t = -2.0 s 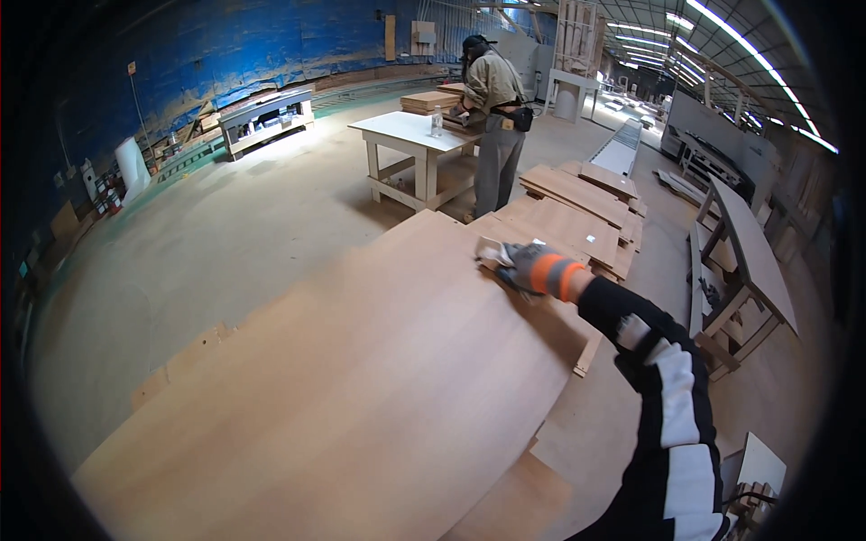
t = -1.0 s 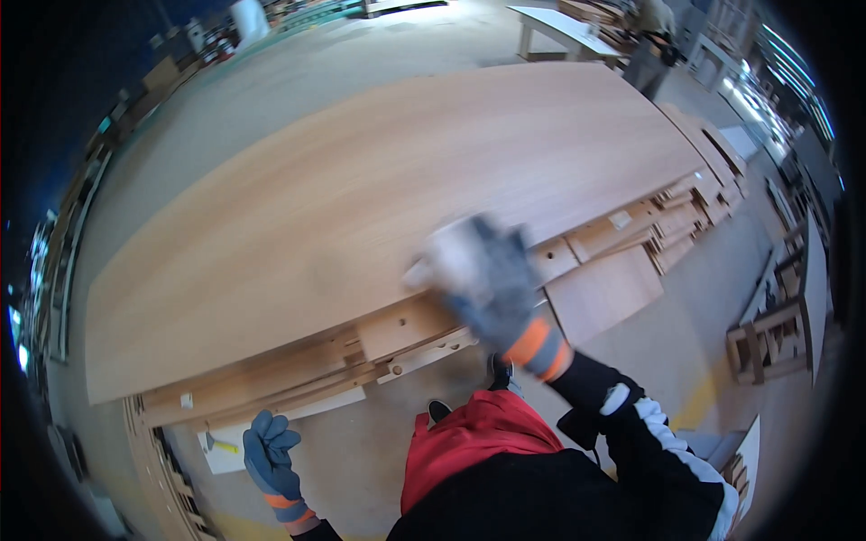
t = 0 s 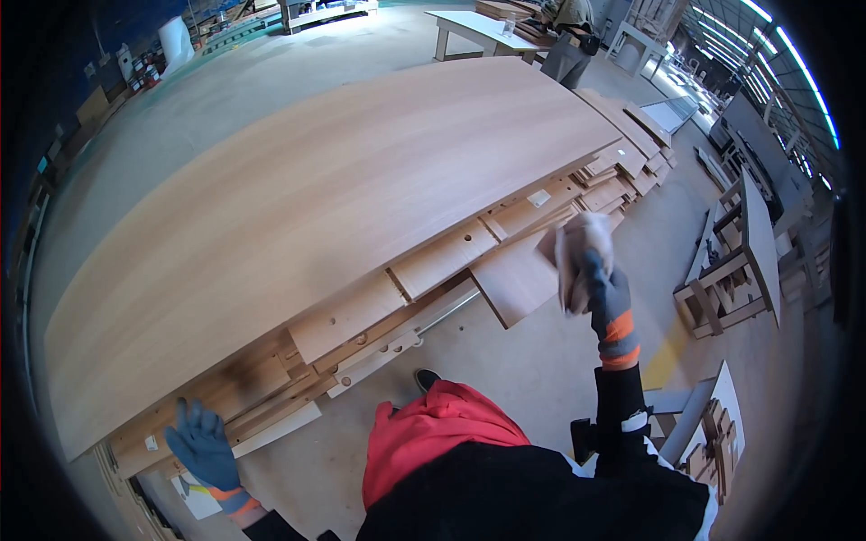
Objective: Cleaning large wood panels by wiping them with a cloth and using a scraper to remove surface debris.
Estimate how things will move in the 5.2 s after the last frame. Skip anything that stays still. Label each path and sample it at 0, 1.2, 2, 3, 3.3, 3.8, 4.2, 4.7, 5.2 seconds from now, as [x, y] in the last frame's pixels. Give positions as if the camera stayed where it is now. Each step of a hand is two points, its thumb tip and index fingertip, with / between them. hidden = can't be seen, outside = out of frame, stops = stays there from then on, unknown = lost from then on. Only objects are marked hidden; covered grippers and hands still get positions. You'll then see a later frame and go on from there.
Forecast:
large light wood panel: [332, 216] [212, 329] [205, 331] [193, 465] [185, 522] outside hidden hidden hidden
left hand: [169, 428]/[184, 402] [212, 467]/[215, 446] [207, 494]/[203, 466] outside outside unknown
right hand: [583, 259]/[575, 260] [299, 129]/[295, 111] [286, 101]/[321, 101] [248, 119]/[248, 101] [108, 304]/[113, 268] unknown

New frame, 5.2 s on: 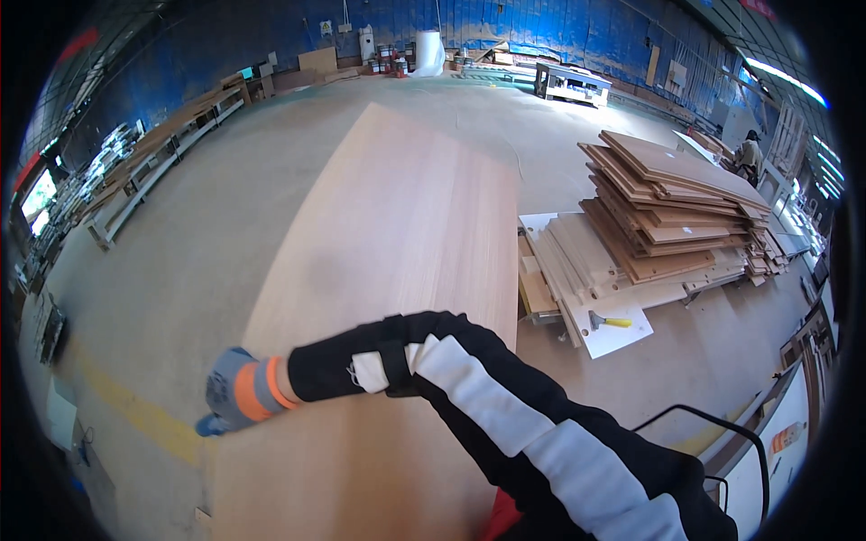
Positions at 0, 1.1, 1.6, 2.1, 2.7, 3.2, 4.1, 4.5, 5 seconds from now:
large light wood panel: [379, 352] [288, 536] [302, 513] [305, 513] [297, 498] [301, 529] [319, 511] [312, 477] [317, 499]
left hand: [300, 491]/[306, 470] outside outside outside outside outside outside outside outside
right hand: [211, 428]/[248, 405] [238, 432]/[255, 424] [260, 449]/[269, 438] [261, 448]/[277, 441] [247, 442]/[250, 438] [380, 434]/[400, 448] [388, 449]/[395, 443] [369, 438]/[374, 445] [385, 461]/[387, 458]

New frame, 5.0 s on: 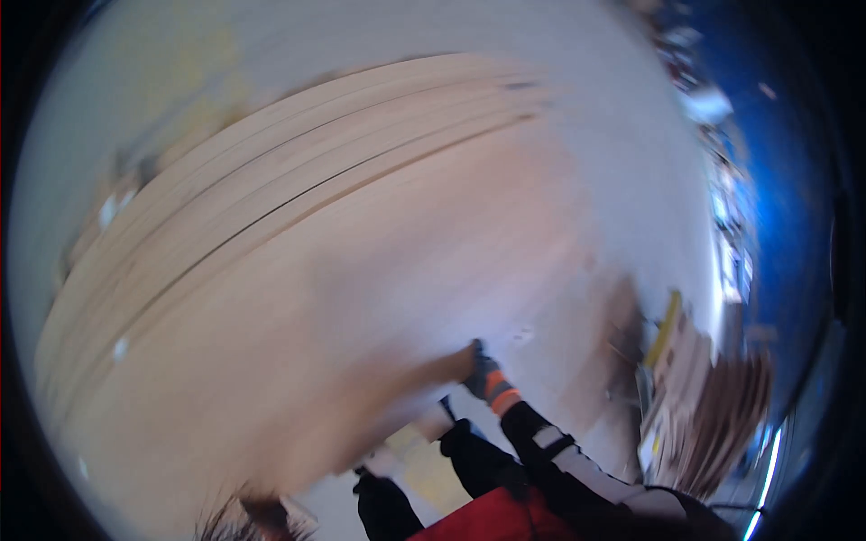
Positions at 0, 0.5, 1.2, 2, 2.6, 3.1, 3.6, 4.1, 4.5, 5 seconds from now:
large light wood panel: [338, 331] [263, 393] [274, 383] [347, 338] [347, 338] [369, 254] [402, 300] [394, 307] [423, 312] [523, 274]
left hand: [254, 495]/[257, 489] [259, 492]/[259, 476] [270, 480]/[275, 468] [281, 472]/[290, 462] [308, 511]/[299, 500] [270, 439]/[251, 409] [294, 441]/[269, 421] [294, 435]/[264, 411] [299, 440]/[275, 417] [358, 395]/[346, 362]
right hand: [460, 362]/[459, 357] [503, 319]/[478, 331] [513, 310]/[485, 322] [479, 369]/[467, 374] [471, 485]/[462, 482] [470, 415]/[459, 402] [440, 355]/[428, 352] [447, 343]/[434, 342] [444, 347]/[432, 348] [504, 380]/[492, 378]

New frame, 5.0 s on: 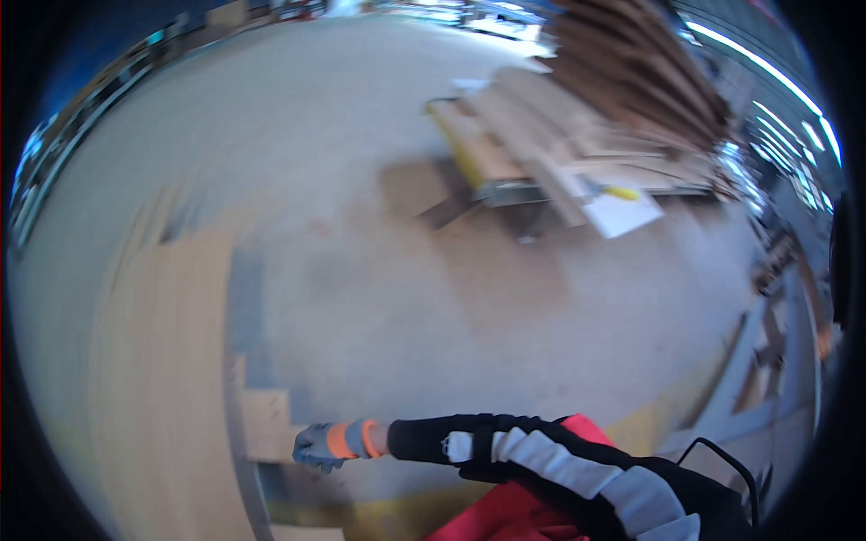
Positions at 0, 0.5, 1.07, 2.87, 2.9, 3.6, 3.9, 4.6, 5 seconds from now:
beige wiping cloth: hidden hidden hidden [752, 144] [752, 144] [801, 208] [825, 244] hidden hidden
left hand: outside/[260, 536] [533, 384]/[528, 391] [597, 311]/[583, 334] [747, 174]/[745, 161] [747, 170]/[746, 157] [791, 203]/[790, 206] [817, 247]/[814, 260] unknown
right hand: [306, 457]/[311, 460] [651, 423]/[640, 431] [761, 404]/[747, 410] [765, 254]/[760, 260] [766, 256]/[760, 262] [801, 228]/[799, 235] [813, 246]/[809, 267] unknown

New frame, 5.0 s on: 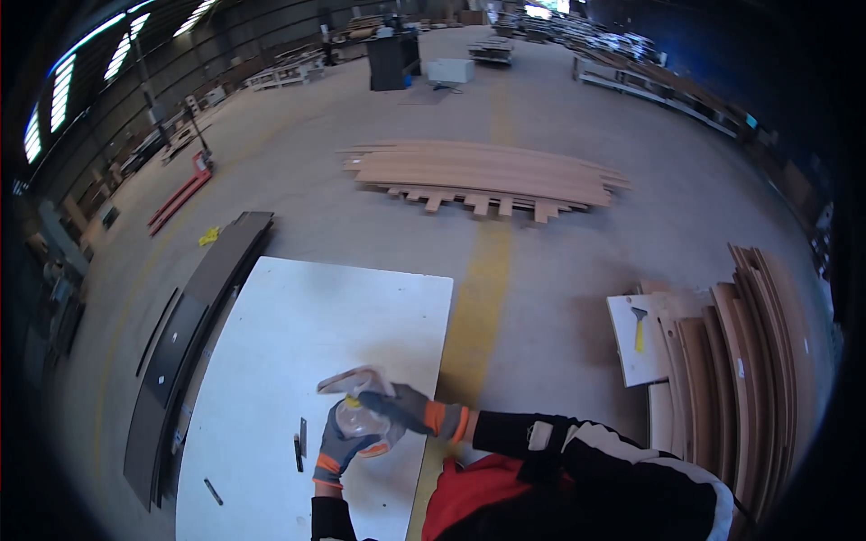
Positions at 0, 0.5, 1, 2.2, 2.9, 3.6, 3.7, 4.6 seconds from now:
beige wiping cloth: [359, 385] [457, 385] [454, 384] [545, 263] [554, 208] [540, 157] [530, 157] [516, 155]
plastic bottle with yellow cap and orange label: [361, 422] [424, 399] [392, 405] [326, 421] hidden hidden hidden hidden
left hand: [381, 437]/[357, 401] [432, 418]/[411, 393] [402, 422]/[389, 394] [339, 439]/[322, 439] [457, 203]/[452, 202] [485, 181]/[477, 174] [484, 178]/[478, 170] [494, 173]/[487, 167]
right hand: [368, 391]/[357, 388] [471, 364]/[450, 373] [477, 356]/[441, 367] [552, 271]/[541, 273] [563, 212]/[558, 219] [535, 166]/[538, 167] [525, 165]/[530, 165] [512, 167]/[512, 163]

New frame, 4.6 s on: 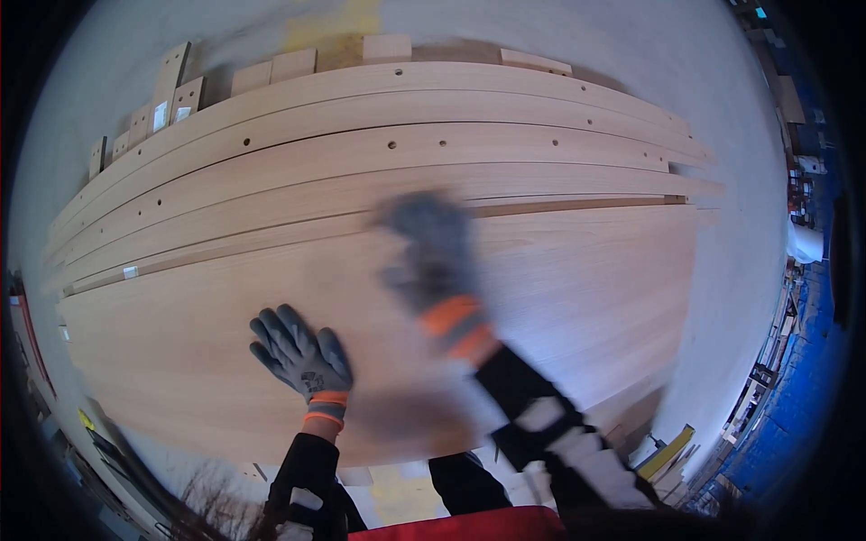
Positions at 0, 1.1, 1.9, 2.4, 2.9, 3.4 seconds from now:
beige wiping cloth: [410, 230] [359, 235] [215, 270] [337, 247] [232, 273] [204, 273]
left hand: [322, 333]/[279, 309] [333, 326]/[292, 303] [169, 373]/[148, 370] stops
right hand: [391, 264]/[388, 220] [330, 258]/[343, 230] [206, 302]/[205, 258] [330, 276]/[317, 241] [234, 295]/[222, 258] [204, 301]/[193, 262]

